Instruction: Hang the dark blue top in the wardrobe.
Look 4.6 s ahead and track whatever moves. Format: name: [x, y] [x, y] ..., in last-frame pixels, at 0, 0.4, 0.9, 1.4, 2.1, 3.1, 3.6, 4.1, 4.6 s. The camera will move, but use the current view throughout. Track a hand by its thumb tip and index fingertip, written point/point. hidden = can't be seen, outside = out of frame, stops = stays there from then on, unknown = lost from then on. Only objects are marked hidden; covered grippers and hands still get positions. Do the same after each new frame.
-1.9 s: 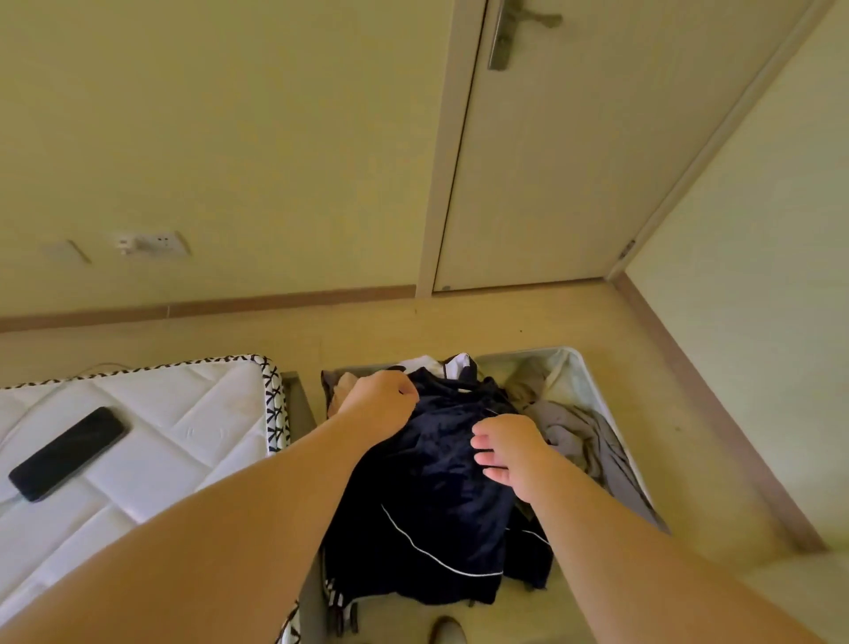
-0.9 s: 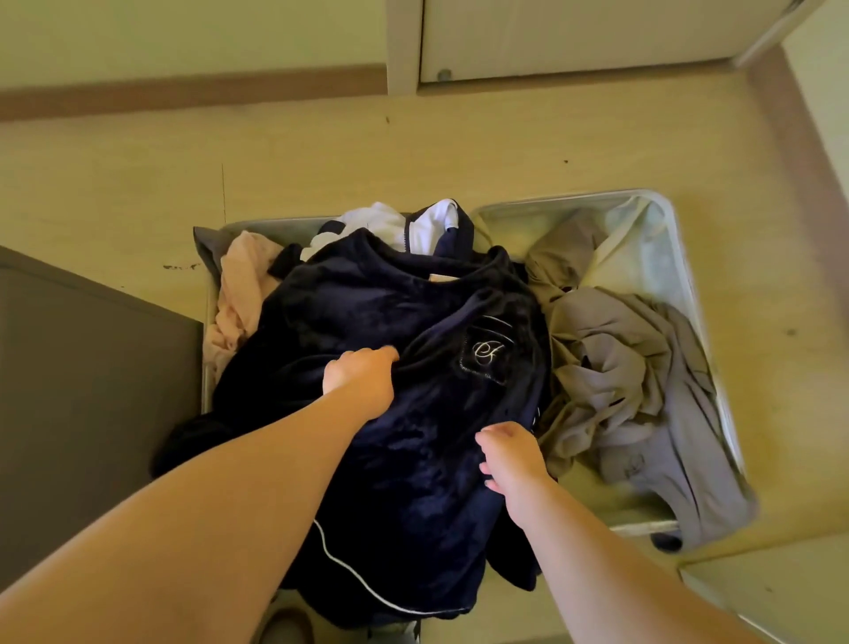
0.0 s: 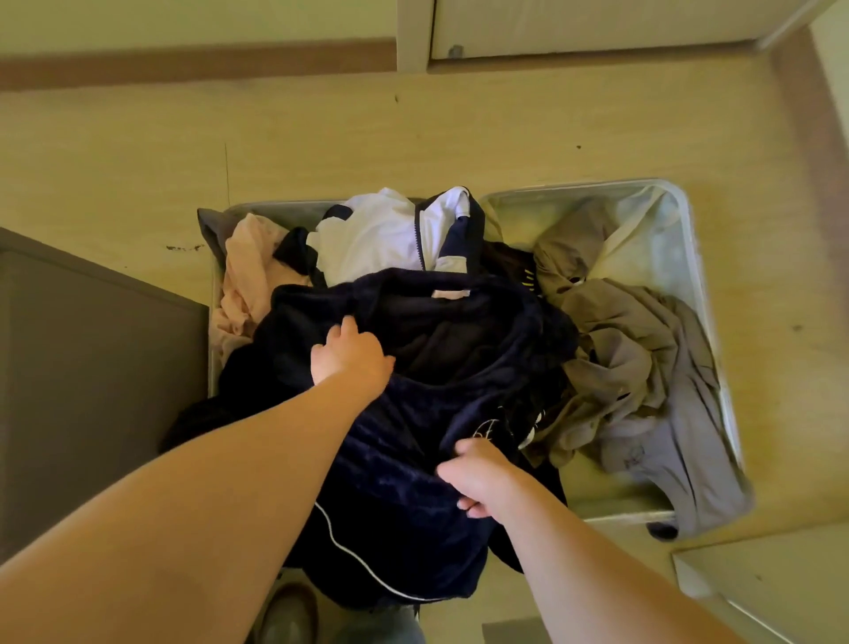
dark blue velvet top: [411, 432] [391, 443] outside hidden hidden hidden hidden hidden hidden
left hand: [391, 351]/[373, 346] [312, 311]/[317, 292] unknown
right hand: [446, 467]/[443, 440] [448, 471]/[450, 465] outside unknown

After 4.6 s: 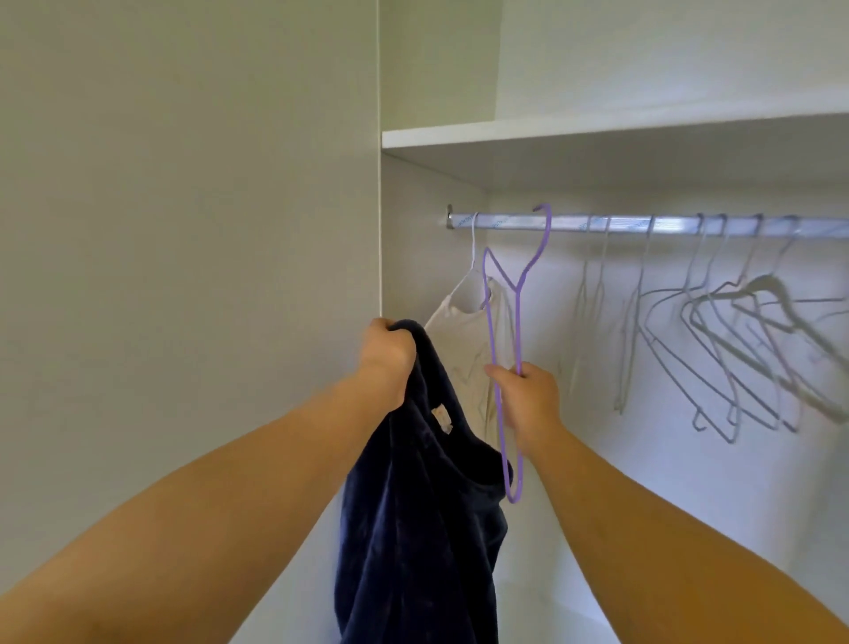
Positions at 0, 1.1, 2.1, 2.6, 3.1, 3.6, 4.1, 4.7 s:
dark blue velvet top: [418, 511] outside outside outside outside outside outside outside
purple hanger: [508, 345] [622, 518] [626, 512] [520, 320] [411, 408] [416, 463] [450, 428] [506, 461]
left hand: [399, 338]/[407, 326] [346, 397]/[358, 408] [548, 440]/[517, 415] [432, 268]/[409, 261] [324, 358]/[301, 347] [353, 448]/[325, 414] [385, 406]/[362, 401] [446, 441]/[413, 423]
right hand: [488, 363]/[515, 382] [621, 441]/[662, 472] [581, 388]/[620, 437] [522, 577]/[531, 595] [601, 544]/[647, 545] [646, 545]/[693, 546] [639, 471]/[669, 458] [587, 457]/[589, 460]

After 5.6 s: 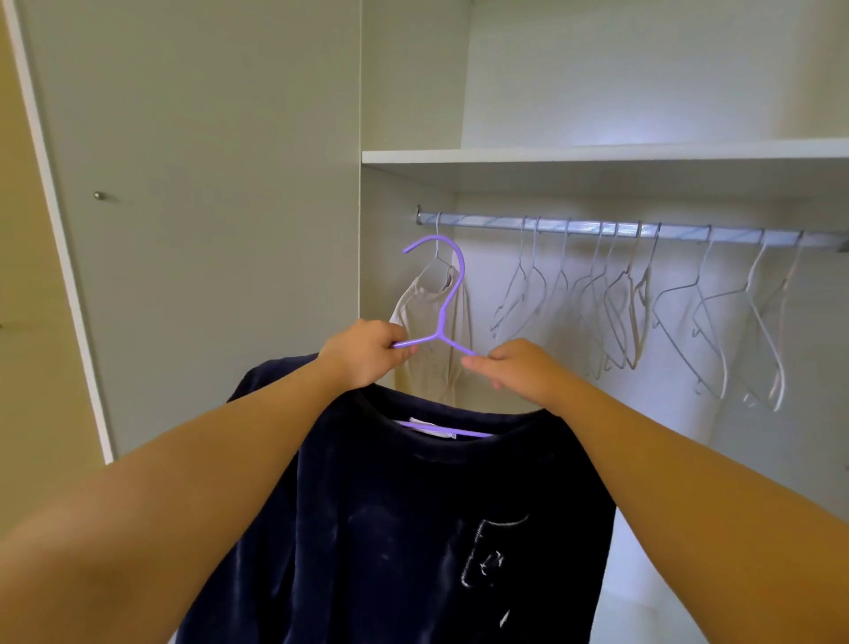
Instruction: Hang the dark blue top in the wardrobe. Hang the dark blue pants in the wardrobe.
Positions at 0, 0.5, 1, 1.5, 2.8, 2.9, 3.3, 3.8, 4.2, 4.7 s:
dark blue velvet top: [411, 518] [491, 525] [482, 486] [416, 395] [439, 348] [434, 359] [436, 401] stops
purple hanger: [438, 361] [482, 375] [486, 317] [455, 272] [448, 259] [446, 262] [453, 268] stops
left hand: [413, 343]/[391, 362] [416, 351]/[410, 353] [415, 319]/[416, 321] [414, 282]/[414, 285] [421, 284]/[426, 287] [419, 287]/[424, 291] [401, 346]/[408, 350] [278, 524]/[287, 524] outside outside
right hand: [463, 357]/[496, 382] [505, 387]/[505, 396] [463, 341]/[473, 338] [433, 291]/[434, 286] [451, 279]/[446, 284] [452, 285]/[446, 289] [429, 356]/[428, 362] [326, 532]/[327, 532] outside outside

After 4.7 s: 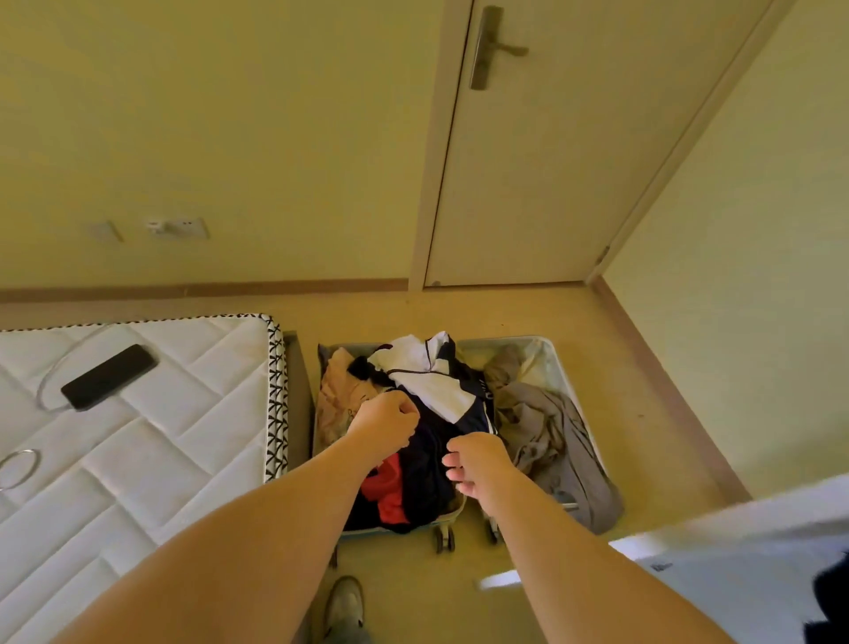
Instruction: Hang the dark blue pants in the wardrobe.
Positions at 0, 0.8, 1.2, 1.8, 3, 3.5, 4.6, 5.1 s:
dark blue pants with white stripes: [424, 478] [424, 478] [424, 478] [421, 461] outside outside outside outside
left hand: [407, 413]/[412, 422] [394, 394]/[399, 398] [410, 423]/[418, 399] [422, 394]/[418, 386] unknown
right hand: [454, 451]/[450, 454] [429, 427]/[430, 417] [444, 446]/[443, 437] [425, 410]/[425, 404] unknown

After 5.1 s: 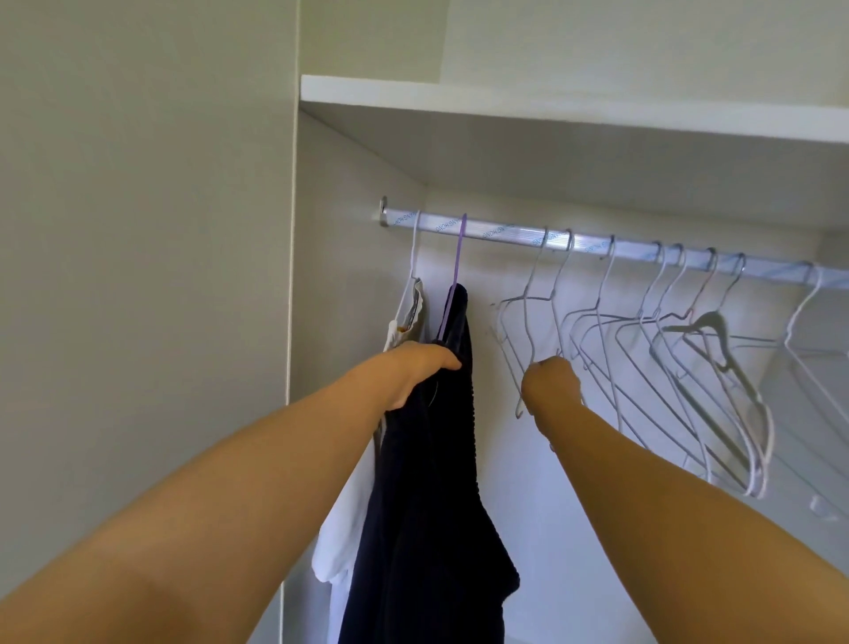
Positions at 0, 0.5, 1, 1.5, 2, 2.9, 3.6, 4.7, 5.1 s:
dark blue pants with white stripes: [424, 518] [411, 569] outside hidden hidden hidden hidden hidden hidden
white wire hanger: [523, 332] [532, 323] [651, 401] outside outside hidden hidden hidden hidden
left hand: [461, 366]/[432, 360] [457, 365]/[422, 360] [514, 495]/[449, 442] outside outside unknown
right hand: [521, 378]/[517, 385] [574, 352]/[552, 363] [782, 576]/[767, 584] unknown

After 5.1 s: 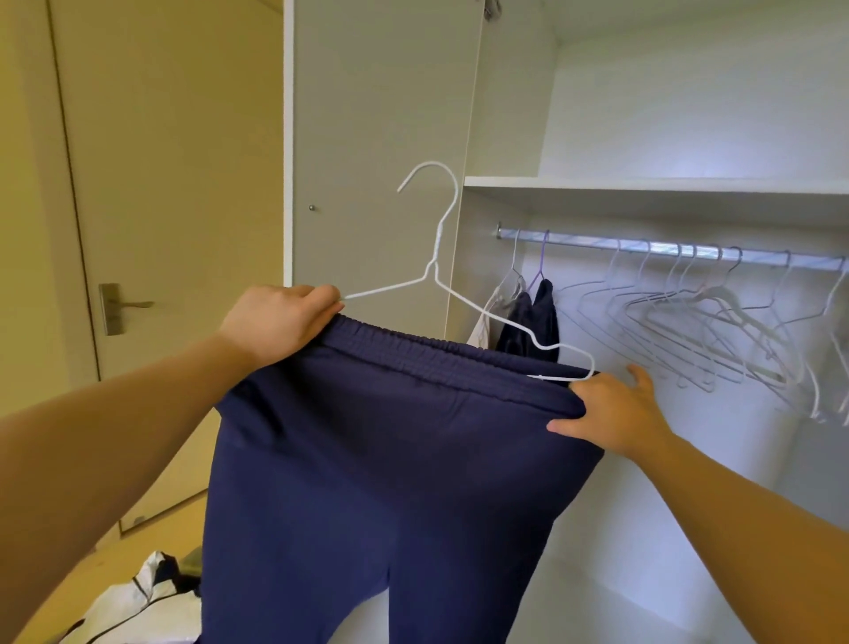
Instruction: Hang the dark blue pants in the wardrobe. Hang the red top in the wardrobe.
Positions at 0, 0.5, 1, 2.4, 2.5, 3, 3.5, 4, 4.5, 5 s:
dark blue pants with white stripes: [391, 478] [411, 476] [452, 502] [606, 496] [608, 480] [577, 395] [561, 413] [540, 418] [538, 443] [538, 443]
white wire hanger: [431, 312] [427, 339] [489, 341] [591, 330] [589, 314] [568, 256] [556, 273] [553, 270] [569, 289] hidden
left hand: [340, 298]/[319, 303] [329, 330]/[313, 327] [401, 327]/[395, 334] [502, 338]/[517, 343] [504, 327]/[519, 333] [520, 279]/[522, 285] [517, 295]/[518, 299] [522, 292]/[526, 299] [446, 409]/[447, 418] [246, 576]/[251, 581]
right hand: [543, 411]/[570, 410] [555, 337]/[598, 374] [521, 360]/[552, 372] [597, 358]/[599, 356] [598, 337]/[596, 335] [571, 272]/[570, 272] [560, 291]/[562, 288] [562, 296]/[561, 292] [488, 421]/[484, 420] [292, 593]/[284, 598]

